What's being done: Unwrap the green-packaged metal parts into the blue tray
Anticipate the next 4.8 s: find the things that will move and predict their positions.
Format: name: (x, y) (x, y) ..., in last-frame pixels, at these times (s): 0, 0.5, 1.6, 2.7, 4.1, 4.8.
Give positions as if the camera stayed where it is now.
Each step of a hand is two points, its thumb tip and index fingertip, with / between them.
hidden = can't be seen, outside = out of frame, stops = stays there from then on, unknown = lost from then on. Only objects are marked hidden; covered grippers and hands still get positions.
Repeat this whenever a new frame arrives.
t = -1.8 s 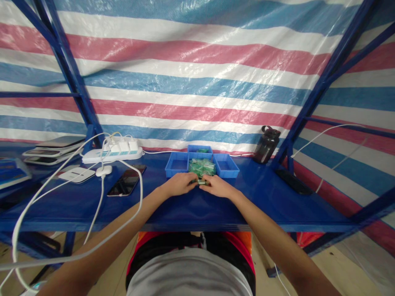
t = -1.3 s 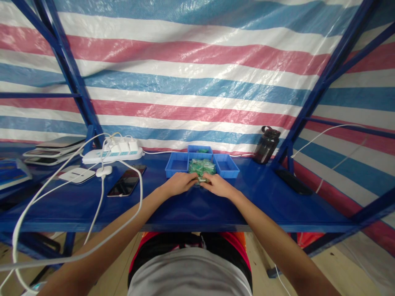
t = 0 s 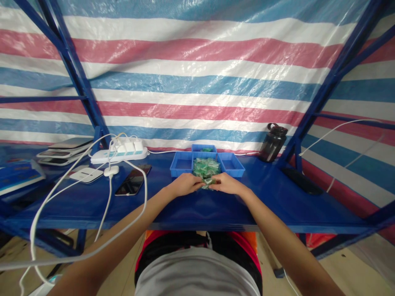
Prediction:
small green plastic packet: (207, 183) (207, 182) (207, 175) (209, 178) (207, 175) (209, 164)
left hand: (205, 185)/(200, 188) (205, 185)/(199, 187) (203, 179)/(198, 182) (205, 181)/(210, 179) (203, 177)/(203, 178) (206, 165)/(208, 164)
right hand: (210, 187)/(212, 189) (209, 187)/(212, 190) (211, 178)/(213, 178) (209, 183)/(205, 182) (210, 174)/(215, 183) (210, 166)/(208, 169)

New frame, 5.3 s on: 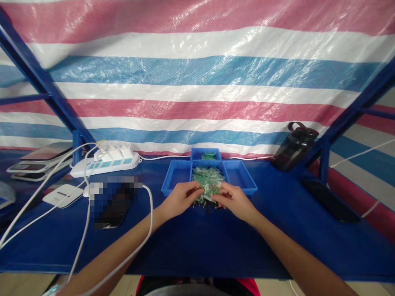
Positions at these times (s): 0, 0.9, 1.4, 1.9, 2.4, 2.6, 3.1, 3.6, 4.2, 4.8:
left hand: (204, 191)/(201, 197) (205, 198)/(209, 187) (207, 197)/(206, 201) (208, 199)/(208, 202) (207, 200)/(216, 190) (208, 200)/(216, 191) (208, 196)/(206, 200) (208, 195)/(208, 198) (207, 198)/(209, 197) (204, 192)/(203, 191)
right hand: (212, 198)/(212, 193) (216, 196)/(214, 185) (221, 195)/(218, 191) (215, 198)/(215, 199) (217, 194)/(214, 193) (216, 196)/(213, 192) (220, 193)/(219, 189) (220, 192)/(221, 187) (213, 197)/(213, 206) (214, 195)/(216, 194)

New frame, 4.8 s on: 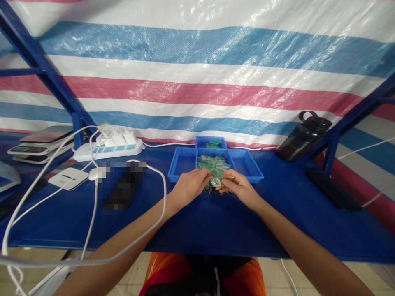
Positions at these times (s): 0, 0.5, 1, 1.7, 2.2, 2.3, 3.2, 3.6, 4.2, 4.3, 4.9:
left hand: (210, 178)/(209, 177) (213, 181)/(210, 180) (214, 176)/(211, 176) (214, 176)/(215, 174) (214, 180)/(217, 176) (214, 180)/(216, 171) (219, 184)/(214, 186) (220, 185)/(221, 187) (215, 180)/(209, 186) (215, 180)/(209, 187) (215, 179)/(218, 174)
right hand: (221, 180)/(222, 180) (220, 185)/(227, 190) (227, 179)/(226, 180) (229, 182)/(224, 179) (223, 182)/(224, 177) (223, 182)/(223, 177) (221, 186)/(220, 181) (219, 187)/(217, 182) (223, 182)/(222, 180) (224, 180)/(225, 179) (233, 172)/(225, 173)

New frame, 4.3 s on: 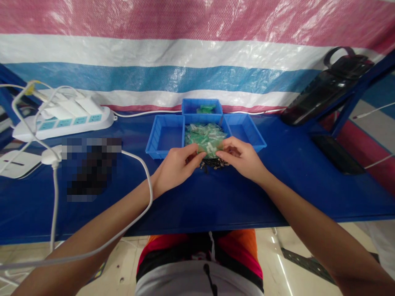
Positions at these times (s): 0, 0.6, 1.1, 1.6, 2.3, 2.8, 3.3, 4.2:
left hand: (205, 155)/(198, 164) (203, 154)/(208, 147) (208, 159)/(210, 137) (212, 167)/(221, 158) (206, 155)/(205, 161) (204, 153)/(206, 141) (208, 161)/(215, 157) (200, 144)/(203, 142)
right hand: (216, 154)/(218, 152) (229, 143)/(219, 145) (217, 154)/(220, 150) (214, 159)/(210, 157) (218, 153)/(224, 157) (223, 149)/(219, 150) (210, 160)/(203, 153) (225, 148)/(218, 147)

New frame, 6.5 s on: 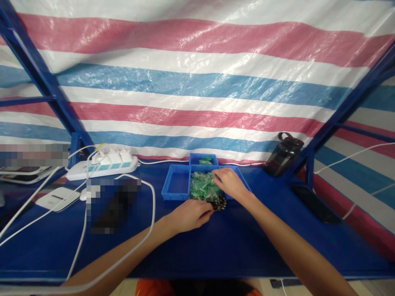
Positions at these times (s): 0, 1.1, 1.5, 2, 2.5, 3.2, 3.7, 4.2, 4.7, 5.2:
small green plastic packet: hidden (211, 210) (209, 202) (210, 202) (209, 203) (207, 205) (209, 203) stops
left hand: (210, 215)/(212, 216) (211, 215)/(206, 221) (208, 204)/(204, 216) (207, 203)/(202, 215) (207, 204)/(202, 208) (207, 202)/(200, 211) (209, 209)/(210, 198) (209, 208)/(206, 204) (207, 205)/(206, 200) (206, 202)/(207, 200)
right hand: (214, 178)/(211, 177) (214, 218)/(212, 213) (212, 205)/(210, 196) (211, 208)/(209, 193) (213, 201)/(213, 199) (210, 210)/(214, 205) (213, 202)/(212, 200) (211, 209)/(213, 202) (210, 214)/(210, 199) (211, 209)/(209, 198)

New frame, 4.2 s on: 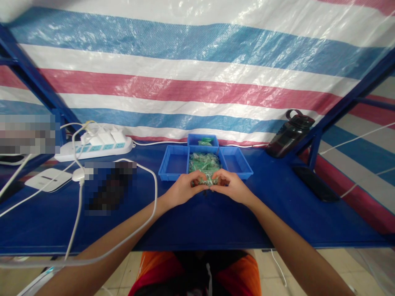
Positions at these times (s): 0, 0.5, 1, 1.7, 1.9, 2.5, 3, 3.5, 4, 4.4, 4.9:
small green plastic packet: (208, 179) (209, 181) (208, 181) (209, 183) (210, 183) (206, 200) (207, 198) (207, 182) stops
left hand: (208, 187)/(205, 183) (207, 184)/(206, 179) (205, 181)/(206, 179) (206, 183)/(209, 173) (206, 185)/(207, 177) (195, 198)/(208, 198) (202, 194)/(209, 194) (206, 183)/(200, 192) (205, 181)/(205, 183) (201, 185)/(208, 179) (204, 182)/(196, 192)
right hand: (210, 189)/(212, 182) (209, 193)/(209, 179) (211, 188)/(208, 178) (213, 180)/(208, 174) (213, 181)/(212, 177) (212, 197)/(210, 198) (220, 194)/(209, 194) (213, 186)/(213, 194) (215, 180)/(212, 171) (216, 177)/(212, 178) (213, 182)/(214, 184)

